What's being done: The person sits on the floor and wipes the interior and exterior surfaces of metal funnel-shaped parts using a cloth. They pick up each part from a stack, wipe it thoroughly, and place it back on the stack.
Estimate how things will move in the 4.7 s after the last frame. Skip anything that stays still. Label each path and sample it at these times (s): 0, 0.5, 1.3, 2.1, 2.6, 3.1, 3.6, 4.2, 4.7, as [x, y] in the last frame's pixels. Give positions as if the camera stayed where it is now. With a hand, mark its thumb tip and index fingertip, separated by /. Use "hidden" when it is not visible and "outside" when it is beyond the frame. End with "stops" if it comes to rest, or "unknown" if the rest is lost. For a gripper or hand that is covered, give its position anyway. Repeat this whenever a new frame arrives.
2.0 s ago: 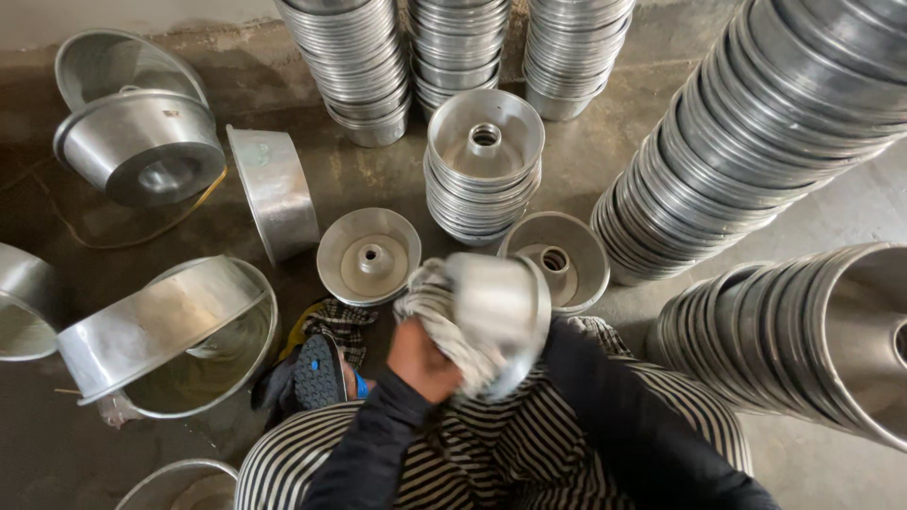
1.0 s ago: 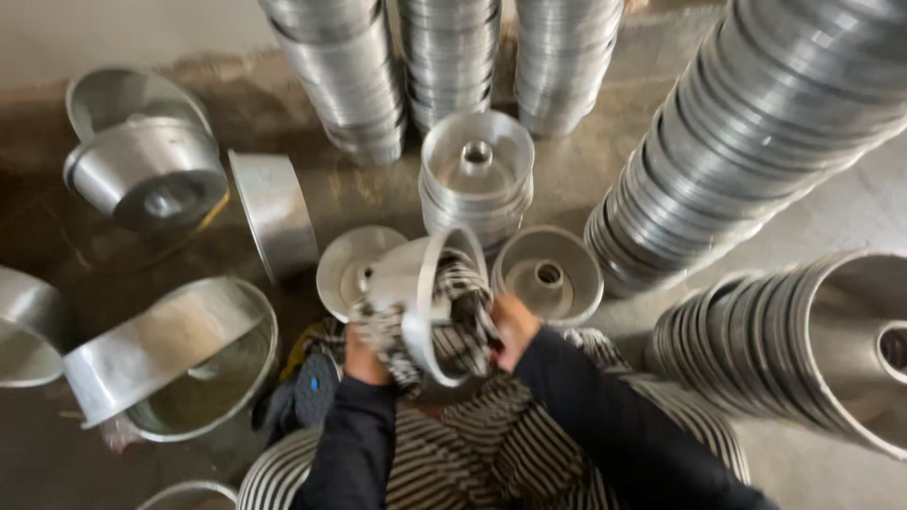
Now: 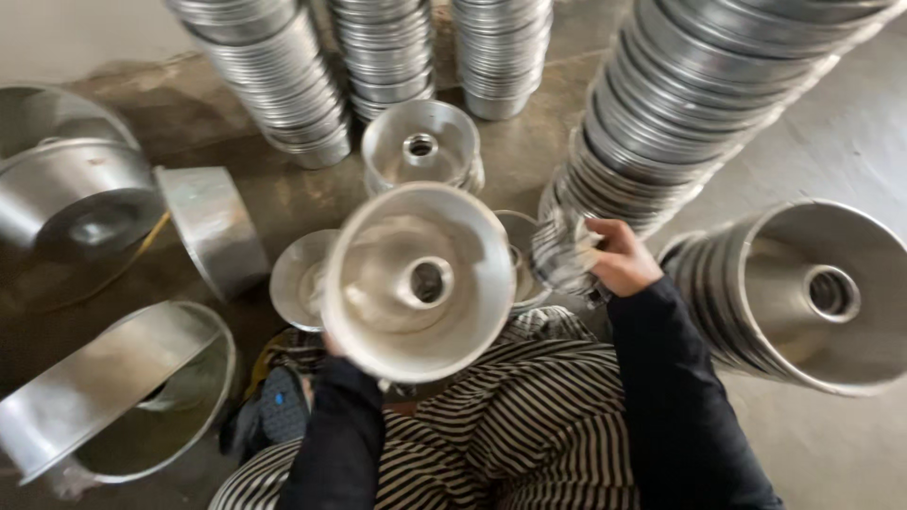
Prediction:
aluminium tube cake pan: [419, 283] [500, 260] stops
aluminium tube cake pan: [419, 144] [419, 144] [420, 158] [416, 144] [415, 147] [422, 139] [414, 136] [413, 109] [418, 131]
checkered cloth: [379, 312] [423, 276] [384, 207] [379, 190] [376, 178] [375, 190] [393, 215] [377, 205] [385, 215]
checkered cloth: [564, 255] [572, 266] [462, 194] [456, 187] [450, 194] [494, 183] [480, 217] [471, 205] [474, 211]
left hand: [382, 300]/[370, 275] [421, 282]/[414, 264] [382, 170]/[367, 172] [369, 154]/[357, 155] [370, 148]/[361, 147] [371, 154]/[360, 157] [379, 175]/[355, 173] [372, 197]/[364, 185] [375, 210]/[365, 196]
right hand: [582, 244]/[577, 215] [561, 252]/[579, 242] [473, 151]/[491, 141] [473, 137]/[491, 134] [475, 138]/[489, 137] [497, 142]/[488, 122] [477, 170]/[477, 148] [476, 146]/[491, 132] [475, 163]/[488, 149]

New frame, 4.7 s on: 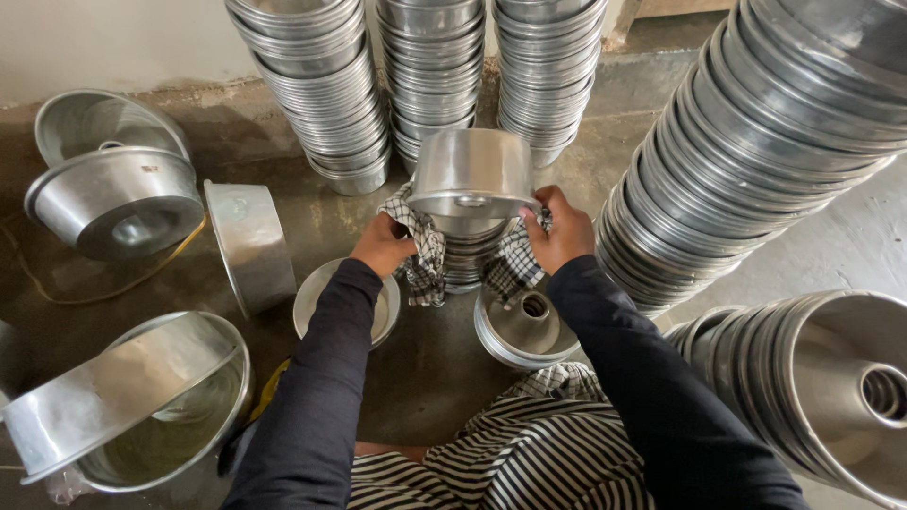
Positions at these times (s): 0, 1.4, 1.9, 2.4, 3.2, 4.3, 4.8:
aluminium tube cake pan: [472, 176] [434, 353] [447, 331] [441, 350] [491, 373] [491, 367] [480, 366]
checkered cloth: [421, 248] [401, 364] [420, 367] [416, 370] [438, 364] [427, 357] [437, 374]
checkered cloth: [517, 258] hidden [479, 298] [475, 306] hidden hidden hidden
left hand: [412, 242]/[403, 227] [409, 356]/[405, 321] [420, 346]/[422, 324] [430, 360]/[435, 344] [455, 407]/[453, 391] [453, 404]/[450, 388] [453, 399]/[454, 378]
right hand: [523, 210]/[538, 198] [434, 394]/[409, 361] [450, 354]/[438, 320] [446, 358]/[434, 328] [462, 327]/[446, 303] [469, 310]/[449, 296] [478, 303]/[451, 298]

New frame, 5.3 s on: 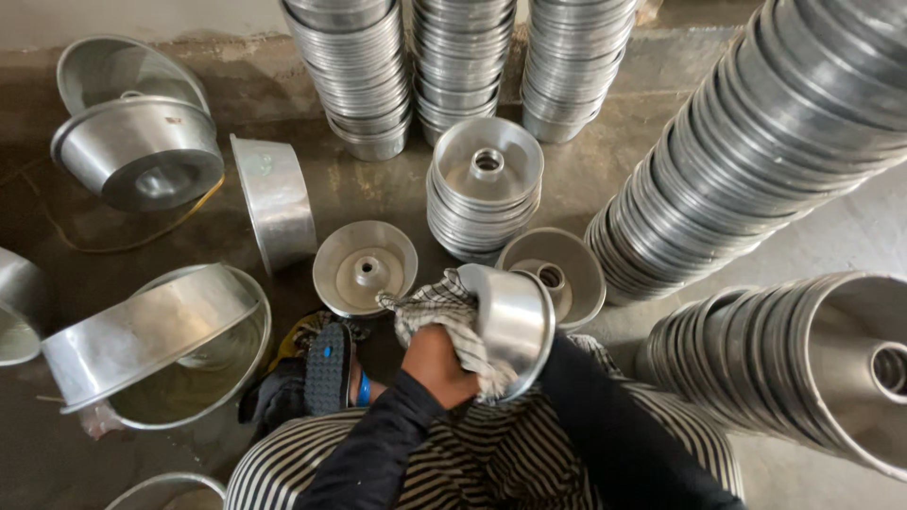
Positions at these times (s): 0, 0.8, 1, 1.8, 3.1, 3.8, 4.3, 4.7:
aluminium tube cake pan: [506, 326] [467, 305] [513, 319] [468, 309] [438, 306] [459, 257] [481, 263] [549, 271]
checkered cloth: [451, 320] [436, 320] [453, 310] [445, 339] [392, 319] [429, 327] [434, 315] [434, 307]
checkered cloth: hidden hidden hidden [509, 265] [460, 329] [497, 294] [530, 264] [548, 278]
left hand: [472, 365]/[472, 348] [445, 316]/[445, 293] [478, 355]/[473, 337] [456, 314]/[455, 297] [387, 290]/[400, 280] [420, 304]/[420, 280] [404, 287]/[414, 274] [424, 296]/[445, 282]
right hand: [495, 269]/[475, 260] [468, 290]/[456, 274] [490, 270]/[475, 258] [476, 295]/[466, 280] [443, 380]/[435, 341] [453, 331]/[455, 298] [516, 330]/[521, 294] [523, 323]/[536, 286]

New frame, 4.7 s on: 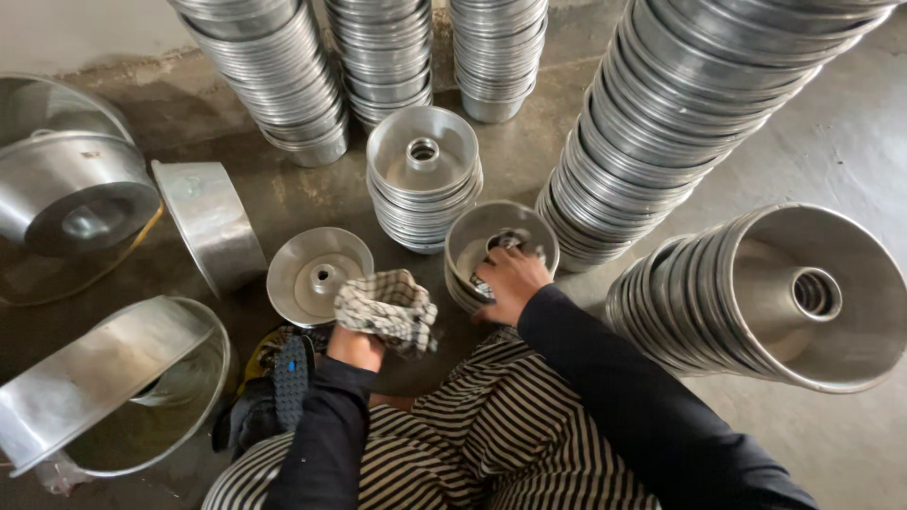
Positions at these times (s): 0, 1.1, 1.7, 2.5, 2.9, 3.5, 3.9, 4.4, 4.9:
aluminium tube cake pan: [422, 152] [421, 136] [424, 142] [428, 147] [427, 143] [423, 130] [431, 98] [425, 115] [418, 141]
checkered cloth: [387, 309] [384, 180] [383, 171] [378, 172] [393, 203] [386, 189] [388, 187] [400, 211] [367, 215]
checkered cloth: [496, 262] [475, 197] [472, 202] [474, 206] [469, 204] [475, 205] [475, 199] [476, 202] [487, 229]
left hand: [375, 299]/[395, 282] [379, 147]/[367, 146] [377, 146]/[367, 147] [383, 147]/[366, 146] [386, 159]/[370, 163] [384, 156]/[357, 155] [387, 151]/[363, 154] [391, 196]/[378, 182] [348, 195]/[355, 175]
right hand: [478, 310]/[487, 272] [473, 148]/[489, 141] [476, 150]/[485, 146] [482, 146]/[482, 133] [477, 154]/[484, 153] [478, 150]/[490, 153] [486, 130]/[500, 115] [480, 150]/[495, 136] [467, 174]/[464, 155]

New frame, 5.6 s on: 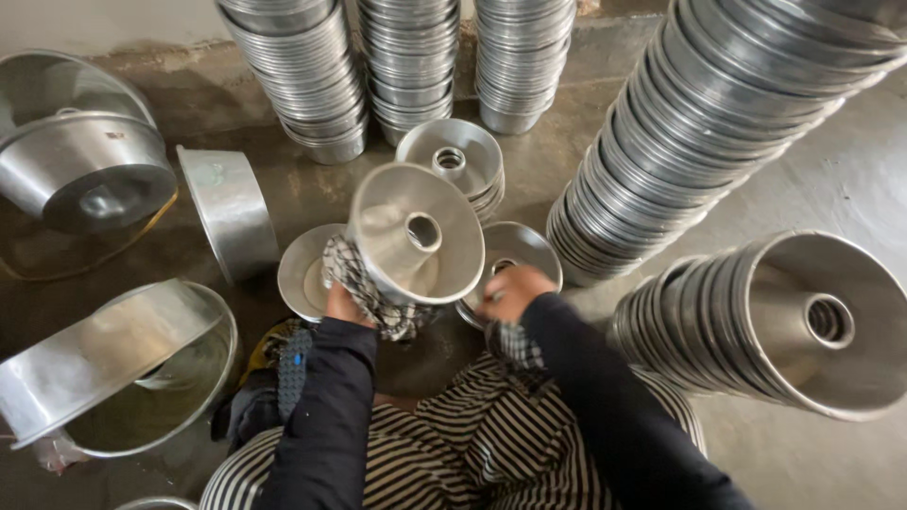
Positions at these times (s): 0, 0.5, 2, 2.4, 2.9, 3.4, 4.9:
aluminium tube cake pan: [417, 234] [437, 270] [431, 293] [467, 268] [443, 286] [448, 289] [455, 295]
checkered cloth: [371, 290] [387, 303] [410, 321] [405, 281] [416, 302] [421, 309] [391, 291]
checkered cloth: [516, 344] [432, 233] [452, 245] hidden hidden hidden hidden
left hand: [358, 241]/[383, 224] [375, 257]/[398, 243] [426, 304]/[421, 278] [440, 307]/[446, 283] [438, 311]/[428, 281] [445, 311]/[435, 290] [431, 318]/[423, 293]
right hand: [492, 303]/[495, 296] [473, 265]/[476, 217] [431, 310]/[417, 276] [443, 294]/[435, 258] [439, 313]/[432, 279] [434, 316]/[426, 282] [434, 326]/[428, 295]

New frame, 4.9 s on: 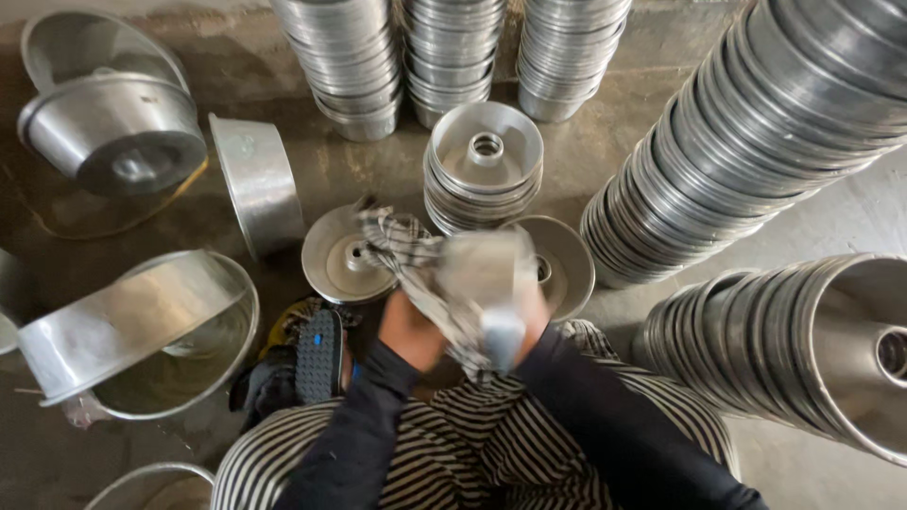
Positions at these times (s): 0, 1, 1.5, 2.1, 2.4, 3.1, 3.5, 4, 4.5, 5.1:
aluminium tube cake pan: [488, 290] [479, 290] [489, 289] [452, 294] [430, 256] [532, 268] [542, 257] stops
aluminium tube cake pan: [486, 146] [486, 146] [486, 146] [486, 146] [486, 146] [486, 146] [486, 146] [486, 146] [485, 147] [501, 130]
checkered cloth: [422, 283] [439, 312] [448, 302] [435, 315] [406, 303] [451, 300] [351, 256] [337, 257] [422, 181] [445, 160]
checkered cloth: hidden [527, 250] [526, 246] [509, 207] [482, 284] [609, 289] [595, 277] [805, 238] [546, 168] [549, 176]
left hand: [463, 315]/[456, 287] [444, 300]/[449, 276] [461, 309]/[457, 281] [430, 299]/[432, 269] [413, 286]/[401, 253] [447, 268]/[458, 246] [297, 234]/[345, 216] [292, 223]/[329, 211] [423, 153]/[415, 159] [455, 131]/[439, 131]
right hand: [465, 323]/[461, 290] [466, 316]/[458, 285] [471, 299]/[465, 267] [459, 293]/[464, 261] [484, 253]/[466, 259] [604, 271]/[606, 258] [599, 255]/[622, 256] [852, 225]/[839, 208] [538, 145]/[562, 145] [546, 141]/[564, 139]

